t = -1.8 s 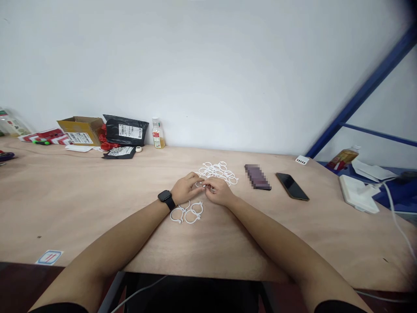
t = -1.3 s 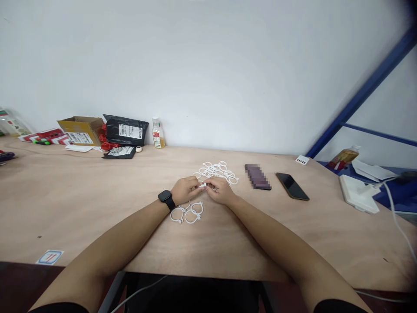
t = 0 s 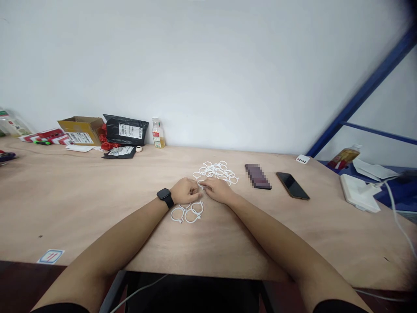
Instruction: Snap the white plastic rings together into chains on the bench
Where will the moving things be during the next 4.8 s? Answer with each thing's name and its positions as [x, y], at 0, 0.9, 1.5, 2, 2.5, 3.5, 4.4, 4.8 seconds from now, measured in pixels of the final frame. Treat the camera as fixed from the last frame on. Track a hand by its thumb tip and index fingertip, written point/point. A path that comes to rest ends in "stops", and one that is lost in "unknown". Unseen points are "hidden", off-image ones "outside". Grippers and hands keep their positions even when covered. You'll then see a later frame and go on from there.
white plastic ring: [198, 190] [195, 199] [195, 199] [195, 199] [195, 199] [195, 199] hidden hidden
white plastic ring: hidden [201, 183] [201, 185] [203, 187] [195, 191] [195, 197] [195, 197] hidden
white plastic ring: [197, 175] [197, 175] [197, 175] [197, 175] [197, 175] [194, 178] [200, 184] [203, 186]
left hand: [202, 194]/[192, 196] [202, 185]/[201, 179] [204, 188]/[205, 181] [204, 190]/[206, 183] [200, 189]/[202, 187] [192, 183]/[198, 180] [202, 186]/[202, 184] [205, 190]/[204, 187]
right hand: [206, 187]/[199, 185] [205, 185]/[200, 181] [207, 186]/[203, 185] [210, 186]/[204, 187] [214, 182]/[206, 177] [209, 183]/[204, 179] [206, 185]/[201, 183] [209, 189]/[204, 188]

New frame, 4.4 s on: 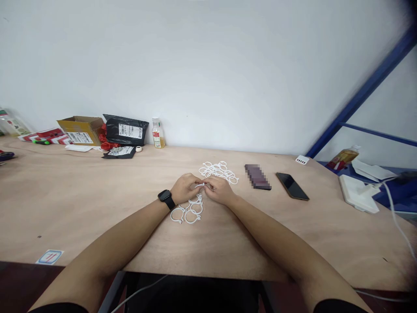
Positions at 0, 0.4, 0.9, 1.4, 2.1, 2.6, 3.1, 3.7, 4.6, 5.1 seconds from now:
white plastic ring: [200, 184] [203, 187] [203, 189] [196, 193] [194, 199] [192, 201] [192, 201] [192, 201] [192, 201] hidden
white plastic ring: hidden hidden hidden [216, 184] [214, 182] [206, 184] [201, 186] [193, 188] [192, 201] [192, 201]
left hand: [202, 186]/[202, 184] [205, 190]/[204, 187] [206, 190]/[206, 186] [201, 191]/[202, 192] [206, 202]/[206, 196] [200, 181]/[201, 176] [197, 185]/[202, 182] [191, 182]/[198, 184] [197, 183]/[199, 184] [197, 179]/[200, 175]
right hand: [206, 186]/[201, 184] [209, 189]/[204, 188] [210, 187]/[204, 188] [220, 180]/[212, 177] [216, 183]/[212, 183] [208, 180]/[206, 180] [203, 185]/[199, 185] [204, 185]/[199, 182] [212, 179]/[209, 179] [204, 184]/[200, 186]

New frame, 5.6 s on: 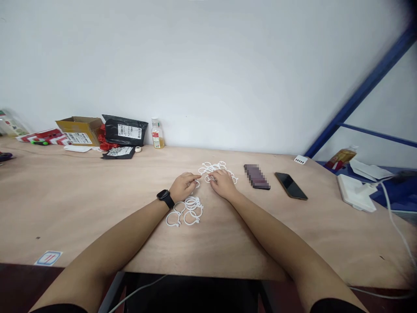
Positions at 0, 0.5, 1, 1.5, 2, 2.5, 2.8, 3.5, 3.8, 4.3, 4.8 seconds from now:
white plastic ring: [196, 183] [196, 185] [194, 191] [193, 194] hidden hidden hidden hidden hidden hidden hidden
white plastic ring: [209, 178] [209, 179] [208, 176] [202, 180] [199, 181] [194, 184] [193, 190] hidden hidden hidden hidden
white plastic ring: hidden hidden hidden hidden hidden hidden [211, 177] [214, 171] [197, 182] [195, 185] [195, 187]
left hand: [195, 181]/[203, 178] [193, 182]/[200, 182] [193, 185]/[201, 186] [199, 182]/[203, 180] [197, 183]/[203, 180] [195, 180]/[198, 176] [194, 181]/[198, 180] [192, 183]/[195, 187] [192, 183]/[198, 178] [197, 186]/[199, 185] [202, 187]/[200, 187]
right hand: [212, 180]/[208, 176] [215, 180]/[209, 177] [209, 178]/[206, 176] [205, 181]/[201, 180] [205, 182]/[202, 177] [212, 180]/[209, 179] [212, 180]/[210, 180] [214, 174]/[212, 174] [213, 176]/[210, 167] [211, 179]/[207, 177] [213, 181]/[207, 180]

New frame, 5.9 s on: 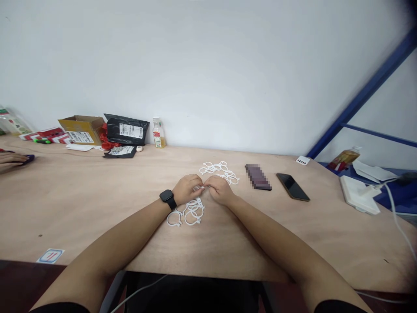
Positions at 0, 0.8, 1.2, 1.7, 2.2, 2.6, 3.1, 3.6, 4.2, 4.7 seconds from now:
white plastic ring: hidden [214, 177] [204, 178] [200, 180] [198, 182] [197, 187] hidden hidden hidden hidden
white plastic ring: hidden hidden hidden hidden hidden [222, 179] [216, 179] [205, 178] [200, 184] [197, 188]
left hand: [204, 188]/[204, 188] [203, 186]/[196, 185] [198, 177]/[196, 180] [197, 179]/[201, 175] [193, 180]/[197, 180] [190, 179]/[196, 180] [195, 184]/[200, 186] [199, 181]/[201, 180] [198, 184]/[202, 180] [191, 182]/[196, 183]
right hand: [210, 187]/[202, 188] [216, 178]/[211, 175] [208, 182]/[202, 184] [202, 190]/[200, 195] [207, 185]/[201, 188] [225, 173]/[221, 170] [215, 180]/[214, 176] [208, 178]/[204, 178] [204, 183]/[199, 182] [219, 175]/[216, 172]

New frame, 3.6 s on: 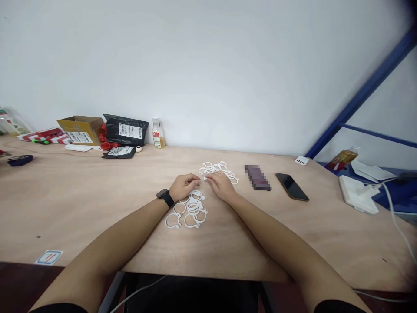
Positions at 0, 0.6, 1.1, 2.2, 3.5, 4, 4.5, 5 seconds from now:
white plastic ring: [205, 178] [200, 184] [196, 188] hidden hidden hidden hidden hidden
white plastic ring: hidden hidden [221, 180] [202, 181] [198, 182] [197, 189] hidden hidden
white plastic ring: hidden hidden hidden [234, 180] [228, 174] [224, 181] [215, 179] [205, 184]
right hand: [208, 178]/[204, 178] [203, 183]/[199, 182] [219, 175]/[215, 172] [206, 182]/[202, 181] [230, 172]/[225, 167] [224, 176]/[225, 170] [216, 177]/[212, 174] [208, 182]/[205, 180]

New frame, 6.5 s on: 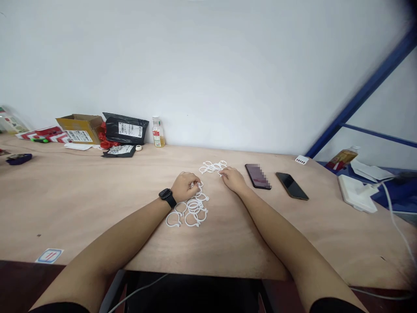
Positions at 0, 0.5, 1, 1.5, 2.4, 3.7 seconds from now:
white plastic ring: [222, 175] [201, 181] [199, 185] [201, 185] hidden hidden
white plastic ring: [228, 174] [228, 174] [228, 174] [228, 174] [202, 182] [201, 186]
right hand: [225, 175]/[219, 174] [206, 180]/[203, 179] [203, 184]/[201, 185] [207, 180]/[205, 180] [204, 181]/[201, 181] [222, 174]/[220, 168]

